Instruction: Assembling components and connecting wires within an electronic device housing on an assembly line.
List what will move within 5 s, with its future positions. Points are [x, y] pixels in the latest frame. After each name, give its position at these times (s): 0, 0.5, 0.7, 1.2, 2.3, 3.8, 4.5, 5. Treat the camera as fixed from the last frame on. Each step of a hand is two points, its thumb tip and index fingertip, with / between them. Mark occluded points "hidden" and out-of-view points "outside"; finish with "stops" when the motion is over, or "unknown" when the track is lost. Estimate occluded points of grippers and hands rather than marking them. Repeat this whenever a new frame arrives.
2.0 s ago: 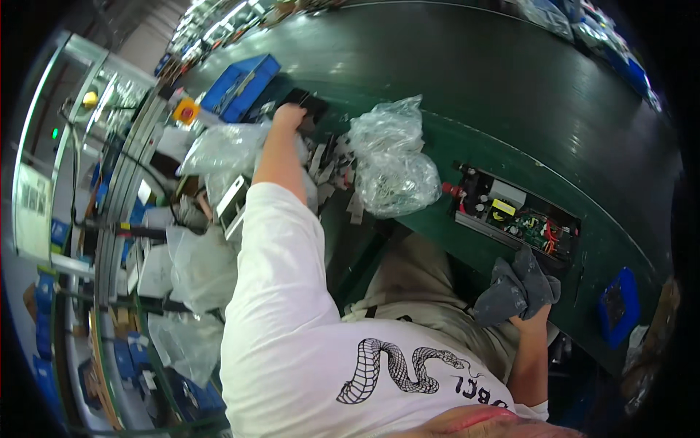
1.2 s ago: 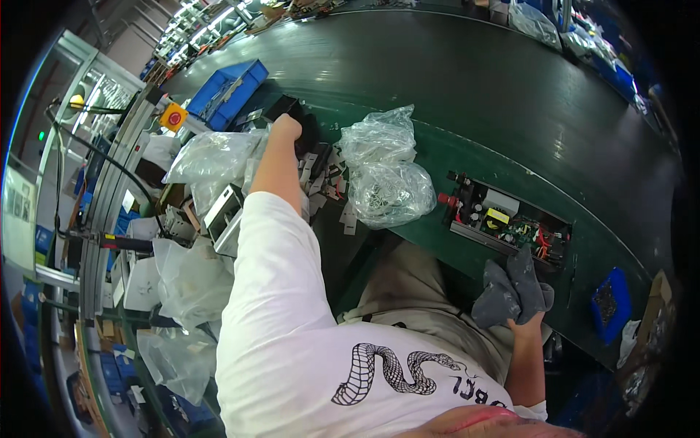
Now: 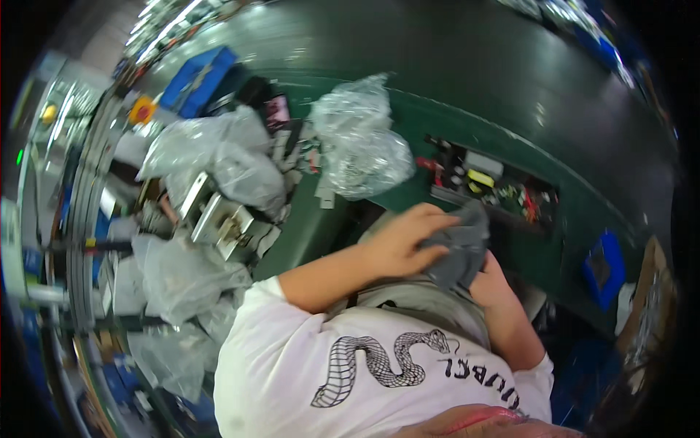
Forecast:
gray cloth: [462, 247] [287, 143] [305, 139] stops
open black inverter housing with circuit board: [492, 186] [492, 186] [495, 187] [490, 187] [484, 193] [477, 203] stops
metal tweezers: [562, 263] [562, 263] [562, 263] [562, 263] hidden [504, 239] [498, 237] [499, 234]
left hand: [438, 256]/[454, 218] [282, 163]/[268, 137] [354, 176]/[358, 158] [371, 177]/[376, 162] [358, 178]/[363, 168] [460, 244]/[469, 239] [456, 250]/[460, 248] [456, 248]/[462, 246]
right hand: [449, 263]/[443, 240] [520, 228]/[525, 222] [503, 226]/[510, 216] [502, 235]/[509, 211] [506, 244]/[509, 224] [522, 273]/[521, 248] [514, 267]/[514, 244] [516, 265]/[516, 245]

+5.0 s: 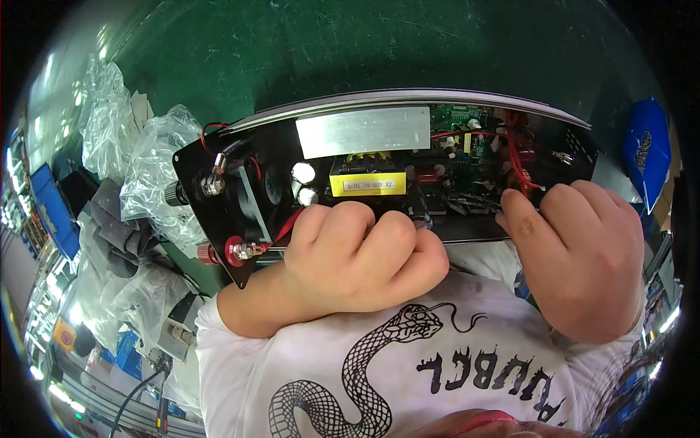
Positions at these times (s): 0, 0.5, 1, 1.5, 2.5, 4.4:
metal tweezers: [477, 204] [478, 218] [483, 210] [478, 213] [476, 208] [482, 205]
right hand: [523, 232]/[519, 199] [529, 260]/[521, 225] [529, 240]/[523, 224] [526, 235]/[521, 228] [515, 236]/[513, 211] [515, 228]/[523, 213]

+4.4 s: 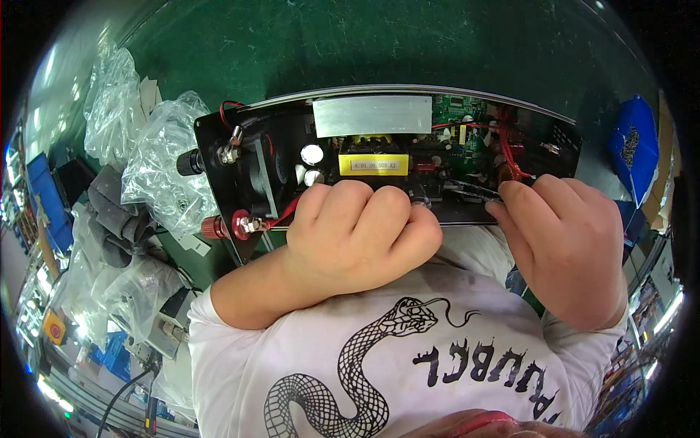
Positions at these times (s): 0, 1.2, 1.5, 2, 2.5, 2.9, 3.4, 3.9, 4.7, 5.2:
open black inverter housing with circuit board: hidden [389, 163] [389, 162] [388, 158] [397, 156] [458, 195] hidden hidden hidden hidden
metal tweezers: [476, 192] [484, 183] [473, 200] [478, 199] [616, 151] [580, 122] [590, 122] [575, 134] stops
right hand: [508, 214]/[515, 198] [517, 214]/[525, 197] [506, 219]/[514, 215] [531, 211]/[536, 204] [611, 179]/[618, 163] [571, 133]/[573, 118] [565, 133]/[577, 114] [559, 129]/[565, 114] [610, 105]/[615, 98] [621, 93]/[627, 96]

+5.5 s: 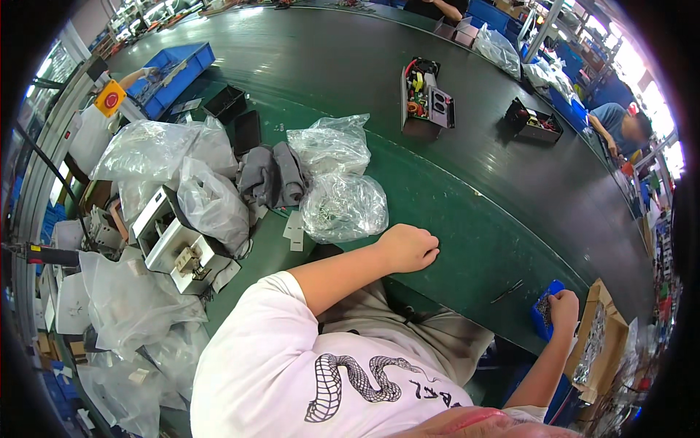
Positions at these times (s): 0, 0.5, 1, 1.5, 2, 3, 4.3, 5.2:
open black inverter housing with loose fan panel: [425, 99] [425, 99] [425, 99] [475, 125] [499, 132] [495, 140] [446, 257] [438, 249]
small screw: hidden hidden hidden [446, 281] [439, 284] [438, 278] [445, 269] [481, 248]
left hand: [435, 253]/[424, 252] [436, 252]/[424, 251] [436, 252]/[422, 252] [448, 110]/[441, 113] [483, 141]/[482, 128] [457, 139]/[465, 121] [389, 222]/[371, 185] [384, 269]/[392, 208]
right hand: [551, 301]/[557, 302] [551, 300]/[553, 301] [557, 292]/[560, 292] [438, 283]/[442, 281] [438, 289]/[442, 287] [438, 282]/[440, 280] [442, 268]/[447, 261] [472, 252]/[476, 251]

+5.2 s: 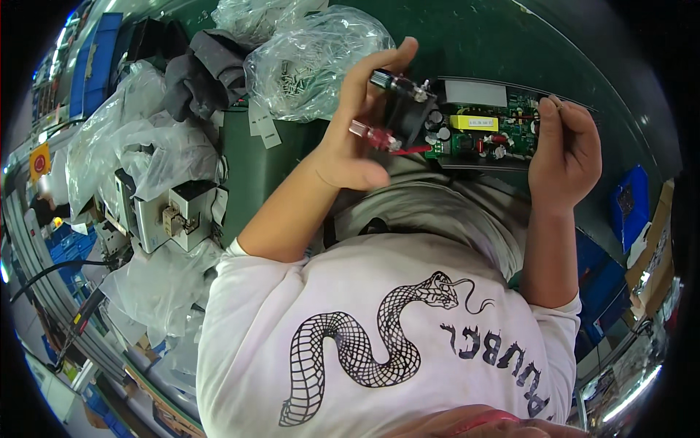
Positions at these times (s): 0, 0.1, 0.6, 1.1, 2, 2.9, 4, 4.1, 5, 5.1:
open black inverter housing with loose fan panel: [481, 124] [485, 124] [494, 130] [518, 136] [531, 139] [534, 137] [542, 124] [540, 122] [522, 113] [524, 115]
small screw: [556, 101] [558, 102] [535, 99] [511, 98] [542, 125] [533, 97] [529, 103] [528, 102] [516, 113] [518, 117]
left hand: [383, 161]/[385, 42] [410, 209]/[398, 42] [456, 187]/[390, 48] [459, 190]/[464, 68] [464, 193]/[506, 110] [464, 192]/[480, 118] [466, 152]/[498, 71] [466, 150]/[495, 68] [448, 175]/[471, 71] [449, 171]/[468, 67]
right hand: [541, 105]/[548, 105] [540, 103]/[547, 103] [523, 98]/[529, 98] [505, 100]/[512, 95] [532, 125]/[539, 126] [532, 102]/[534, 110] [520, 103]/[527, 112] [520, 101]/[528, 112] [514, 116]/[525, 122] [513, 117]/[524, 124]

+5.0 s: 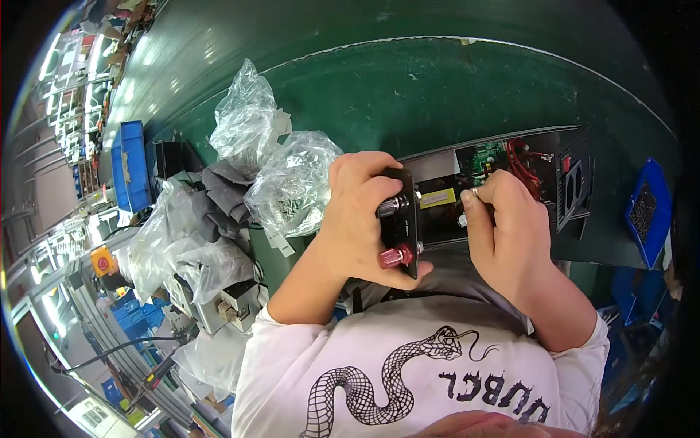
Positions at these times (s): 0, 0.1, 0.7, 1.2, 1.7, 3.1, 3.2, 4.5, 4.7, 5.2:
open black inverter housing with loose fan panel: [481, 188] [482, 191] [452, 191] [444, 194] [450, 199] [466, 197] [467, 197] [455, 199] [454, 197] [427, 207]
small screw: [474, 192] [475, 197] [522, 261] [519, 232] hidden hidden hidden [483, 176] [482, 163] [502, 142]
left hand: [423, 267]/[402, 184] [421, 264]/[397, 183] [390, 300]/[323, 177] [374, 290]/[344, 163] [418, 299]/[357, 169] [370, 257]/[378, 190] [380, 264]/[379, 194] [300, 227]/[322, 144] [408, 263]/[402, 196] [342, 235]/[327, 216]
right hand: [473, 195]/[483, 200] [471, 197]/[482, 203] [496, 245]/[503, 242] [506, 227]/[508, 219] [527, 247]/[533, 236] [488, 251]/[477, 244] [492, 245]/[479, 239] [477, 180]/[478, 186] [474, 172]/[480, 182] [487, 147]/[495, 163]

